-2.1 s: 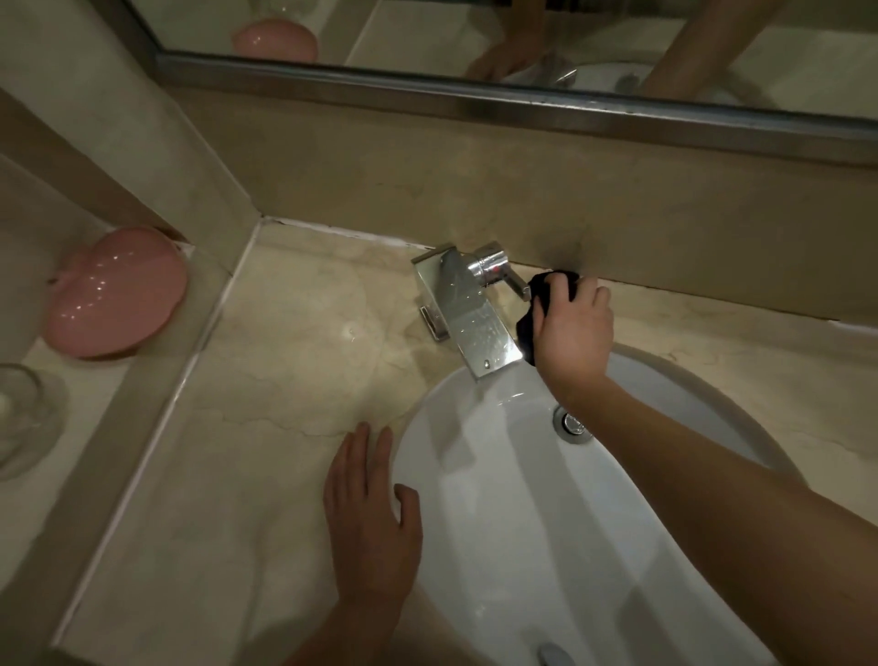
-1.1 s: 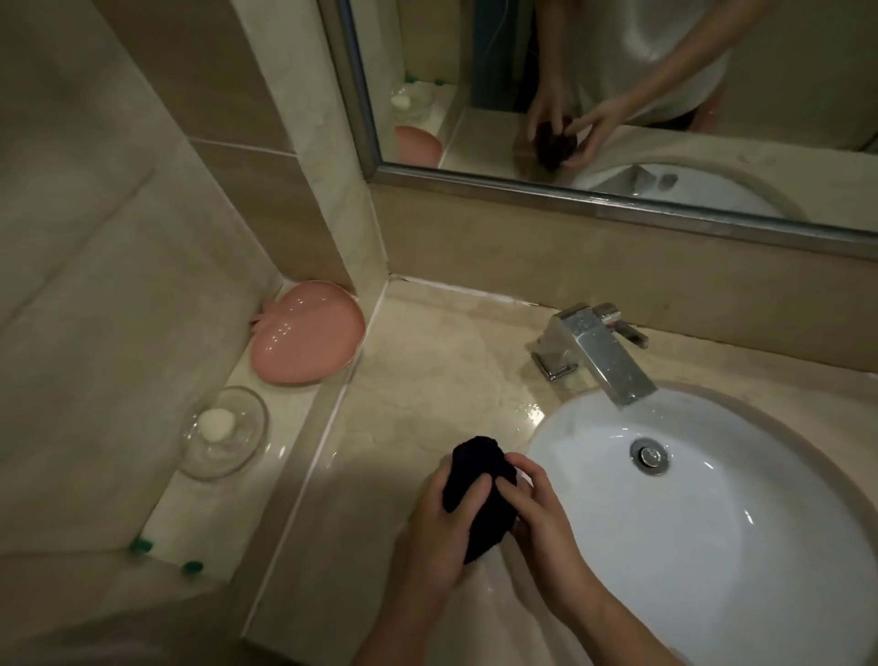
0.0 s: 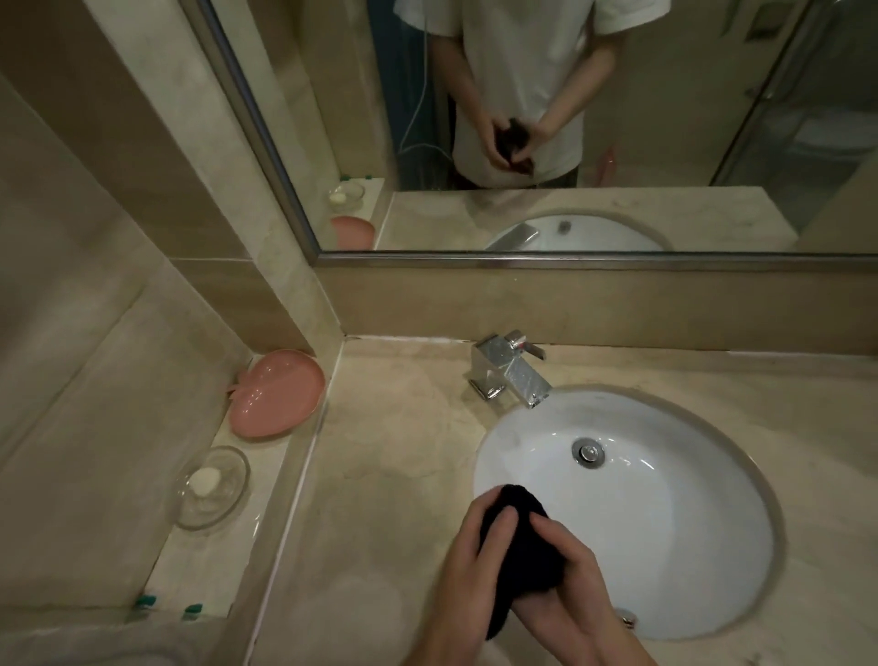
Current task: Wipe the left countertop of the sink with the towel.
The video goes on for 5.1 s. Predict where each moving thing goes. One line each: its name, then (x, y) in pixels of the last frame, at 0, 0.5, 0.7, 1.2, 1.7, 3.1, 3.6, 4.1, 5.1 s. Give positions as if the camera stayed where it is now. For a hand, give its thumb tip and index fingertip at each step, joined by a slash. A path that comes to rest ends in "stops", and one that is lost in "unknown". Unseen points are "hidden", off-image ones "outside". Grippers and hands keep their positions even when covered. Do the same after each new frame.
dark navy towel: (523, 552) (454, 547) (428, 549) (397, 566) (401, 576) (401, 541) (376, 360) (361, 358) (442, 427)
left hand: (520, 520)/(526, 495) (446, 523)/(460, 508) (421, 526)/(428, 517) (393, 545)/(393, 522) (385, 547)/(387, 541) (341, 537)/(353, 530) (337, 538)/(355, 539) (330, 535)/(351, 532) (340, 536)/(354, 527)
right hand: (523, 546)/(492, 511) (448, 524)/(445, 532) (426, 526)/(419, 530) (404, 566)/(403, 529) (396, 605)/(404, 555) (385, 571)/(383, 551) (365, 363)/(374, 351) (362, 371)/(365, 354) (436, 444)/(447, 422)

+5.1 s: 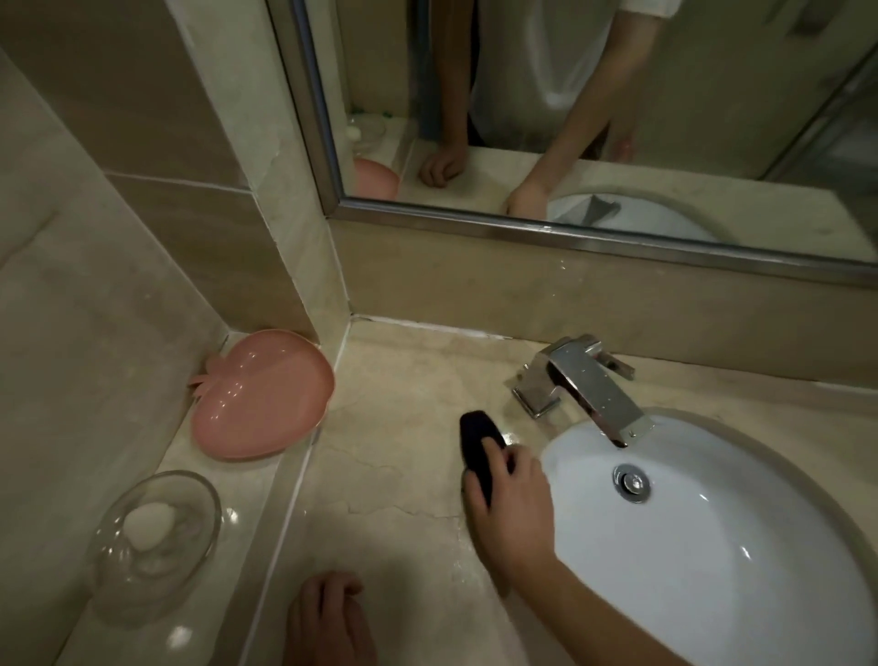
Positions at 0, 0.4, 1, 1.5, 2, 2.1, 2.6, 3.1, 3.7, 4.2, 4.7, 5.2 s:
dark navy towel: (481, 450) (442, 507) (316, 639) (393, 634) outside outside (580, 655) outside outside outside outside outside
left hand: (345, 599)/(363, 584) (345, 597)/(359, 585) outside/(274, 652) outside outside outside outside outside outside outside outside outside
right hand: (474, 473)/(487, 444) (444, 541)/(437, 490) outside/(312, 635) outside/(384, 620) outside outside (559, 629)/(568, 617) outside outside outside outside outside

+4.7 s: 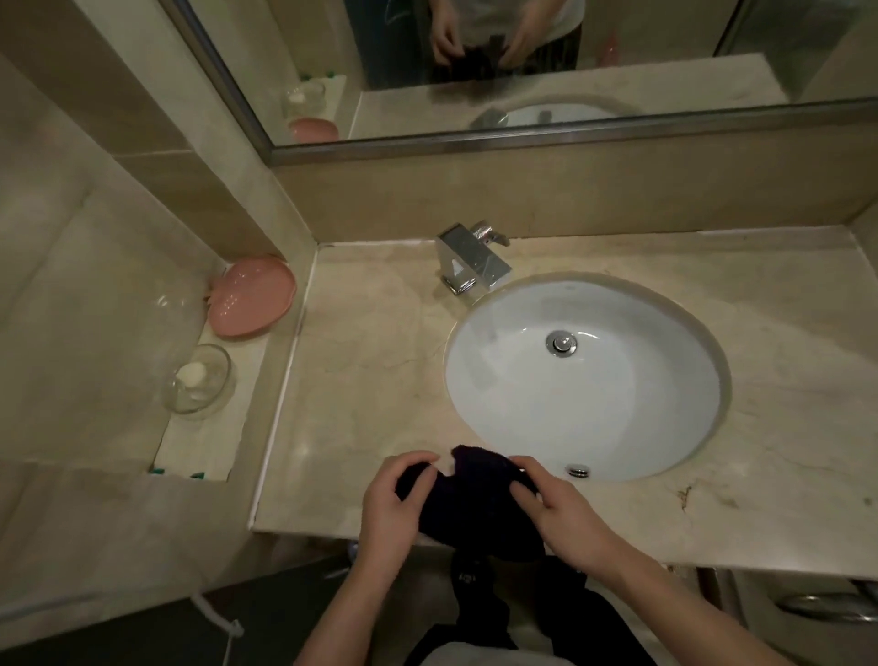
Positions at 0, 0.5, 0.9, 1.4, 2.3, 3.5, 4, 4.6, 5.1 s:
dark navy towel: (477, 503) (458, 474) (608, 498) (597, 496) (812, 452) outside (723, 473) (836, 511) (824, 398)
left hand: (429, 472)/(437, 457) (429, 483)/(428, 453) (431, 486)/(443, 471) (541, 493)/(551, 468) (632, 452)/(646, 454) (630, 455)/(647, 463) (630, 455)/(645, 464) (632, 455)/(648, 469) (711, 407)/(721, 409)
right hand: (513, 489)/(496, 474) (462, 470)/(476, 464) (622, 485)/(633, 498) (609, 483)/(618, 491) (799, 439)/(803, 442) outside (717, 460)/(723, 455) (831, 503)/(842, 507) (827, 384)/(838, 382)

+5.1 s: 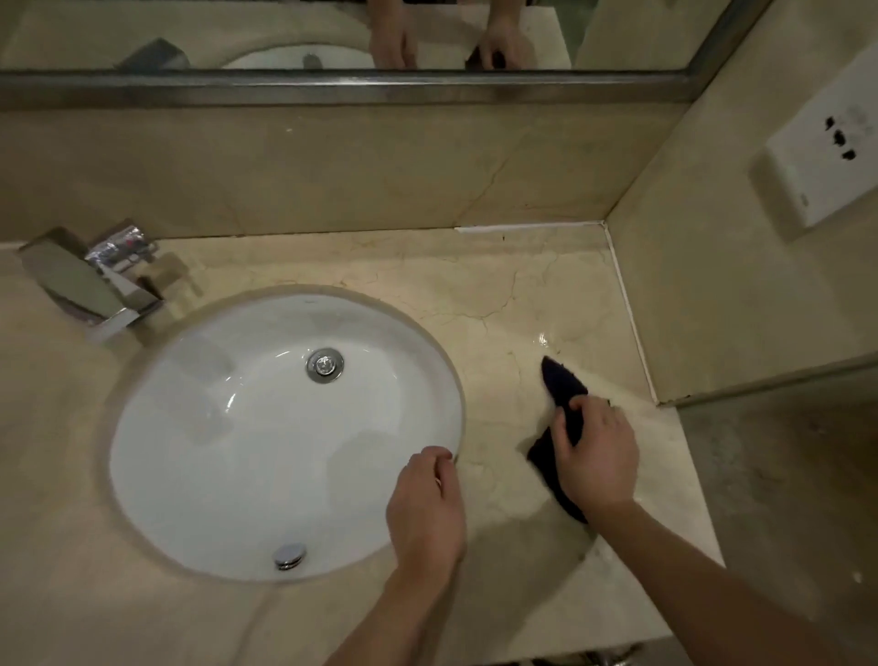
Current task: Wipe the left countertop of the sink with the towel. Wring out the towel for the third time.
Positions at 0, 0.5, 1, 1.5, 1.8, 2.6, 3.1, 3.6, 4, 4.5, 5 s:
dark navy towel: (561, 433) (462, 397) (567, 350) (402, 308) (521, 286) (249, 282) (204, 484) (120, 547) (148, 569) (97, 546) (176, 492)
left hand: (435, 464)/(450, 462) (433, 459)/(442, 484) (434, 459)/(439, 483) (433, 461)/(442, 483) (441, 458)/(439, 476) (302, 497)/(307, 502) (231, 503)/(233, 425) (133, 562)/(128, 450) (96, 481)/(126, 504) outside/(84, 444) outside
right hand: (564, 416)/(574, 413) (457, 384)/(465, 383) (579, 322)/(585, 319) (402, 298)/(402, 289) (532, 268)/(541, 264) (250, 279)/(256, 272) (177, 419)/(184, 431) (203, 554)/(170, 412) (176, 640)/(191, 525) (180, 647)/(198, 421) (203, 504)/(183, 496)

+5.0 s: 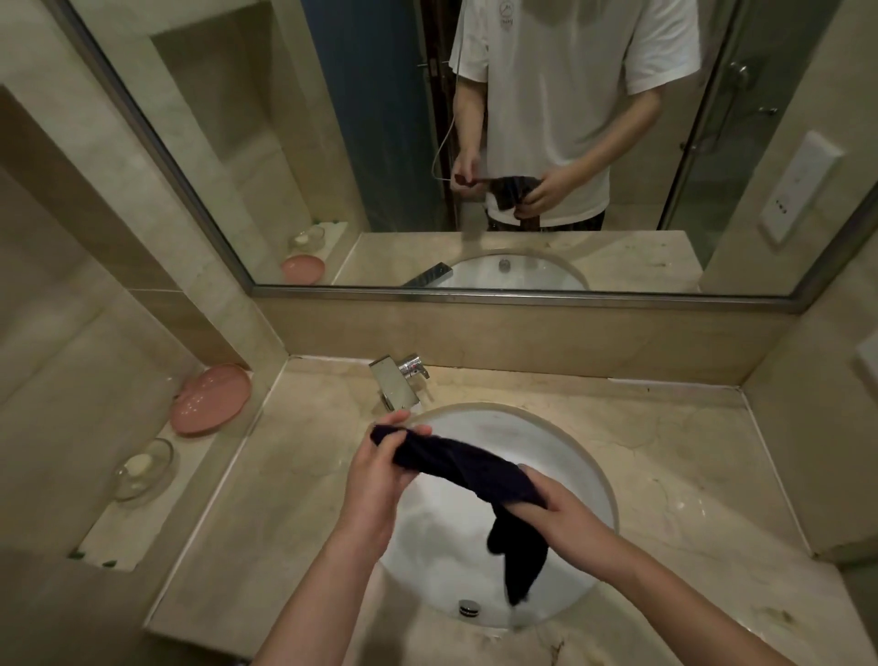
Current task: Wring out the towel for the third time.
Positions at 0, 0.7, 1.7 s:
dark navy towel: (490, 488) (498, 530) (509, 500)
left hand: (408, 435)/(415, 416) (518, 491)/(536, 505) (501, 487)/(515, 463)
right hand: (500, 498)/(491, 491) (518, 493)/(520, 474) (534, 461)/(506, 475)

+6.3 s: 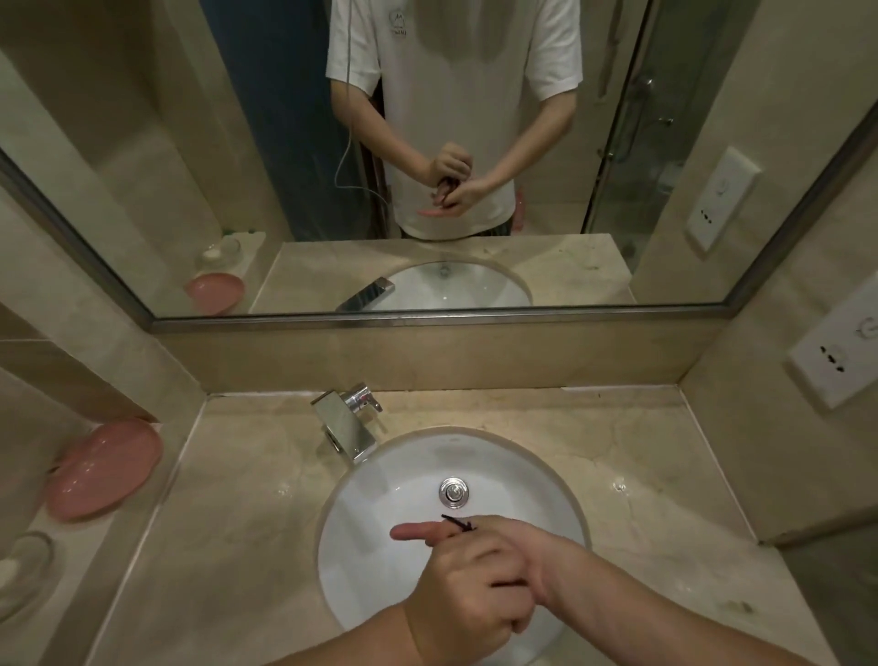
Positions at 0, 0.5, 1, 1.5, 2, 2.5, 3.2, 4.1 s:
dark navy towel: hidden hidden hidden hidden hidden hidden (245, 599) (282, 589)

